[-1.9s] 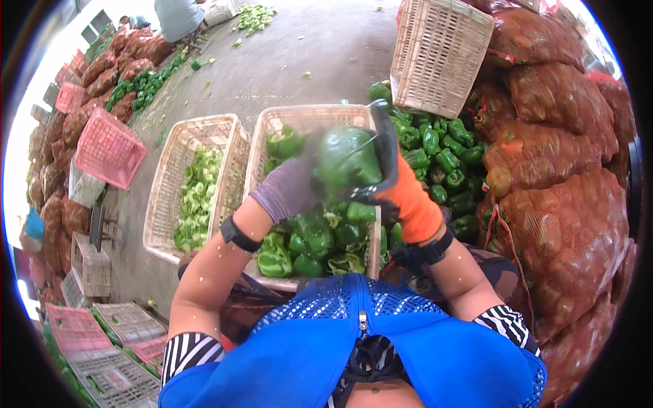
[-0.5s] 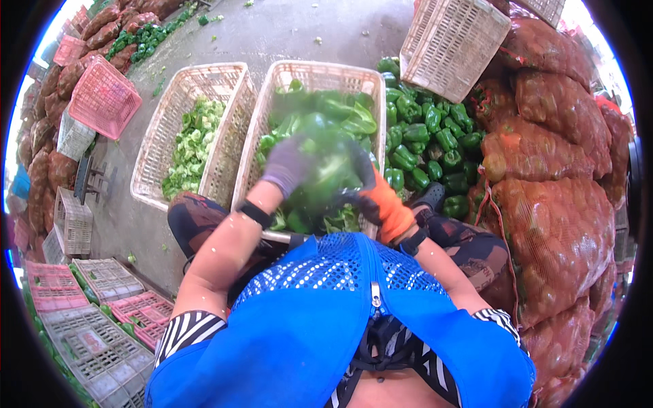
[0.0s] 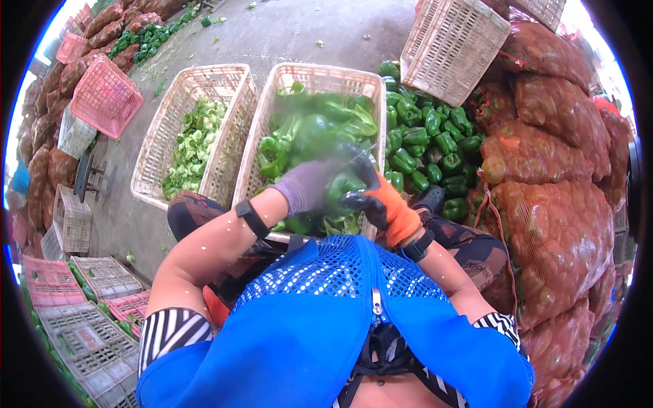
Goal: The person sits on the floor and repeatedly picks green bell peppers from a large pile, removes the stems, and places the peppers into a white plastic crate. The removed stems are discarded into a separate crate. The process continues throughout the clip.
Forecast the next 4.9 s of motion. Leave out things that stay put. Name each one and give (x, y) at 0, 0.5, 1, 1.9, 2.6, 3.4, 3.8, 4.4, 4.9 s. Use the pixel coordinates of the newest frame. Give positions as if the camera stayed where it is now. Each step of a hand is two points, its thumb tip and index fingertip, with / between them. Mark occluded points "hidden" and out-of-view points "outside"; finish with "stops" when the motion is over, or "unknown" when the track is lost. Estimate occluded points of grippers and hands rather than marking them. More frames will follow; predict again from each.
small curved knife: hidden (272, 139) (283, 128) (300, 113) (334, 115) (391, 120) (362, 123) (315, 131) (285, 137)
green bell pepper: (344, 189) (334, 163) (308, 153) (321, 143) hidden hidden hidden hidden hidden
green bell pepper: hidden hidden hidden hidden hidden (401, 121) (342, 154) (334, 144) (320, 142)
left hand: (338, 209)/(349, 169) (284, 131)/(299, 134) (309, 166)/(306, 140) (321, 137)/(313, 130) (189, 115)/(174, 102) (361, 136)/(373, 107) (325, 111)/(349, 113) (326, 136)/(328, 121) (301, 168)/(298, 168)
right hand: (348, 200)/(351, 148) (364, 160)/(346, 129) (316, 170)/(308, 133) (333, 155)/(336, 148) (439, 171)/(458, 161) (442, 120)/(410, 99) (372, 150)/(359, 116) (339, 165)/(353, 130) (338, 164)/(345, 122)

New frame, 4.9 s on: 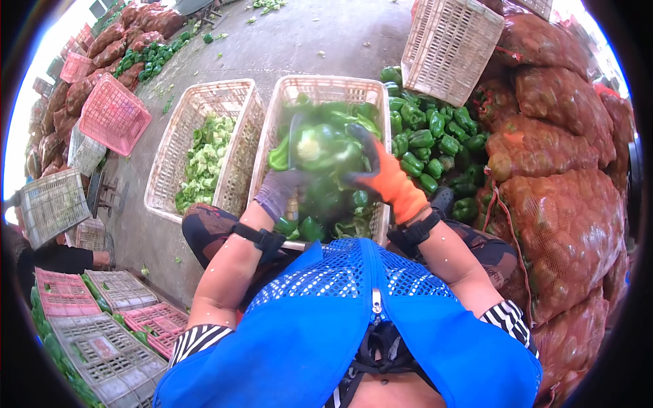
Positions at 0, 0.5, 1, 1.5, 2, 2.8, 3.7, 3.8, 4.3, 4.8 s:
small curved knife: (293, 148) (308, 140) (324, 133) (292, 112) (231, 138) (149, 184) (336, 147) (353, 155) (323, 141) (302, 132)
green bell pepper: (326, 151) (342, 164) (331, 168) hidden hidden hidden hidden hidden hidden hidden
green bell pepper: hidden hidden hidden hidden hidden hidden (426, 129) (415, 123) (370, 138) (345, 166)
left hand: (310, 177)/(307, 178) (320, 154)/(311, 134) (328, 180)/(328, 160) (302, 131)/(296, 115) (169, 158)/(159, 144) (170, 189)/(165, 191) (342, 141)/(343, 124) (359, 149)/(361, 132) (343, 160)/(333, 111) (310, 158)/(306, 144)
right hand: (346, 171)/(350, 130) (344, 171)/(344, 143) (339, 154)/(335, 138) (345, 159)/(359, 130) (456, 217)/(460, 211) (460, 229)/(460, 214) (450, 141)/(436, 127) (440, 132)/(420, 115) (384, 175)/(369, 145) (355, 209)/(350, 163)

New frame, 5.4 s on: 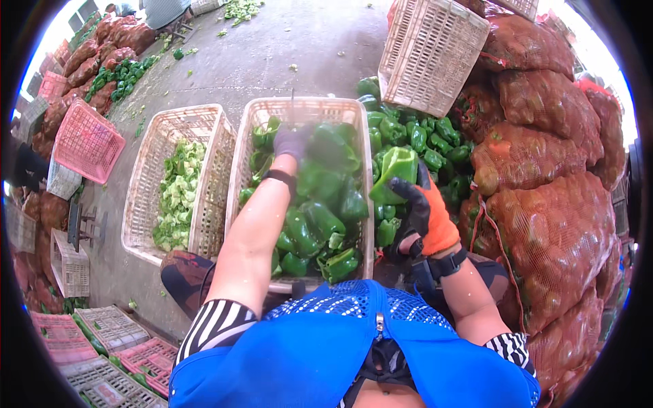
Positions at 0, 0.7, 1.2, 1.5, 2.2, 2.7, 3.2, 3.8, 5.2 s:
small curved knife: (293, 111) (275, 128) (291, 152) (303, 151) (279, 146) (261, 149) (242, 152) (141, 167) (345, 156)
green bell pepper: (395, 174) (316, 161) (324, 194) (327, 187) (318, 186) (345, 174) (262, 186) hidden hidden
left hand: (319, 123)/(292, 127) (301, 163)/(294, 138) (317, 209)/(318, 171) (320, 198)/(313, 176) (304, 176)/(296, 160) (301, 192)/(283, 172) (272, 187)/(267, 172) (151, 190)/(139, 171) (319, 186)/(333, 130)
right hand: (395, 182)/(400, 155) (340, 146)/(325, 132) (330, 224)/(328, 169) (324, 216)/(324, 170) (331, 204)/(336, 161) (334, 185)/(340, 153) (331, 228)/(341, 175) (435, 210)/(444, 203) (357, 181)/(389, 135)

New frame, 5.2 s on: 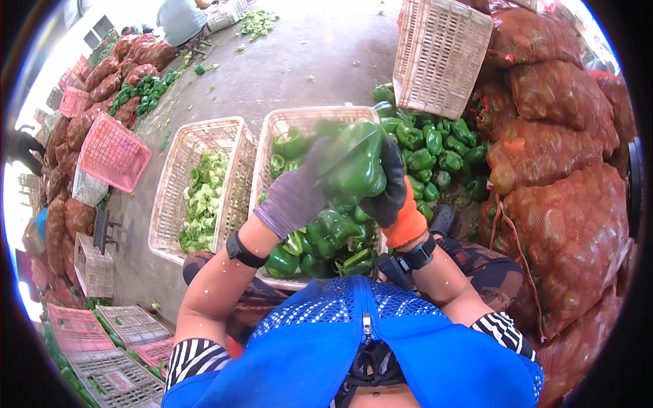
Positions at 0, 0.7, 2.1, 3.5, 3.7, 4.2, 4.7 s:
small curved knife: (342, 158) hidden hidden (268, 183) (269, 185) (271, 190) (281, 185)
green bell pepper: (353, 160) (327, 172) (330, 190) (322, 209) (325, 213) (305, 206) (302, 212)
left hand: (321, 186)/(328, 135) (302, 201)/(291, 159) (317, 205)/(329, 185) (298, 192)/(299, 194) (293, 198)/(279, 191) (293, 200)/(304, 192) (300, 210)/(309, 201)
right hand: (356, 181)/(381, 137) (336, 186)/(338, 154) (351, 228)/(353, 184) (321, 221)/(321, 188) (326, 217)/(324, 194) (318, 189)/(311, 192) (308, 230)/(295, 176)

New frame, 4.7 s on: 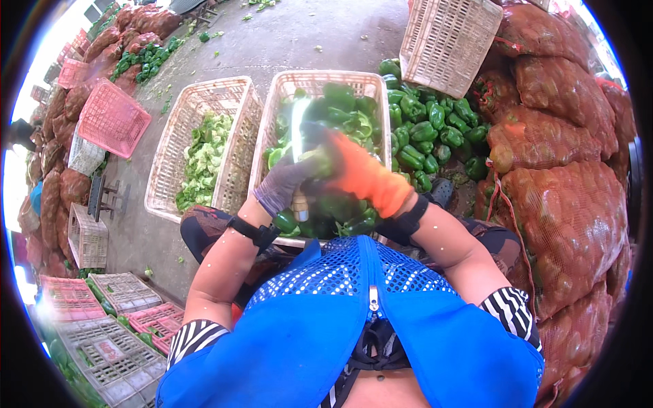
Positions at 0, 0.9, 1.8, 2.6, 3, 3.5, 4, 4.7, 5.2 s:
small curved knife: (297, 135) hidden (287, 136) (161, 123) (203, 111) (324, 117) (348, 131) (363, 151) (363, 117)
green bell pepper: (317, 163) (317, 159) (301, 157) hidden hidden hidden hidden hidden hidden
green bell pepper: hidden hidden hidden hidden hidden hidden (454, 103) (368, 133) (339, 143)
left hand: (317, 159)/(324, 154) (326, 167)/(319, 147) (297, 151)/(300, 153) (175, 129)/(156, 127) (222, 140)/(212, 127) (334, 164)/(329, 155) (352, 136)/(357, 122) (329, 172)/(337, 159) (319, 169)/(305, 121)
right hand: (321, 183)/(313, 126) (327, 173)/(325, 144) (321, 178)/(327, 162) (450, 155)/(465, 154) (468, 161)/(477, 154) (458, 172)/(464, 167) (471, 115)/(454, 98) (382, 155)/(376, 134) (345, 171)/(358, 114)

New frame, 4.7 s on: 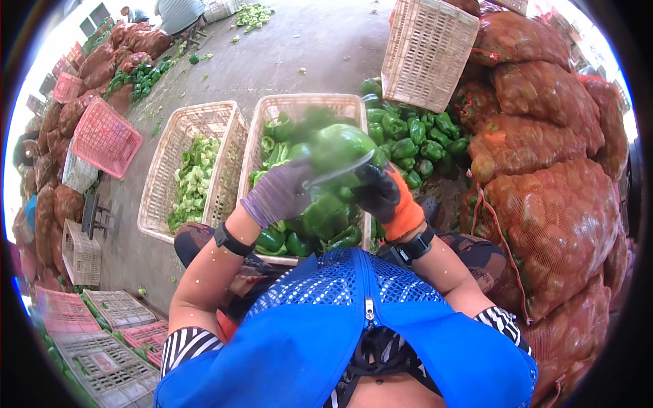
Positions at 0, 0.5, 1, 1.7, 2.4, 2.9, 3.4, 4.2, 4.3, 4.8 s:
small curved knife: (339, 171) (339, 139) (284, 159) (328, 163) (275, 147) (245, 139) (268, 157) (279, 164) (285, 164) (204, 131)
green bell pepper: (342, 154) (316, 165) (320, 182) (324, 191) (281, 176) (265, 170) (286, 175) (301, 177) (306, 176) (219, 147)
left hand: (308, 192)/(314, 179) (299, 190)/(285, 145) (295, 199)/(293, 182) (325, 220)/(327, 195) (278, 160)/(259, 149) (271, 169)/(260, 158) (294, 181)/(292, 178) (301, 172)/(303, 176) (301, 170)/(308, 175) (228, 152)/(215, 140)
right hand: (356, 174)/(349, 154) (320, 191)/(333, 137) (332, 196)/(324, 152) (326, 216)/(321, 162) (284, 198)/(283, 160) (306, 252)/(289, 238) (306, 191)/(294, 169) (310, 184)/(306, 169) (311, 182)/(307, 169) (391, 192)/(389, 172)

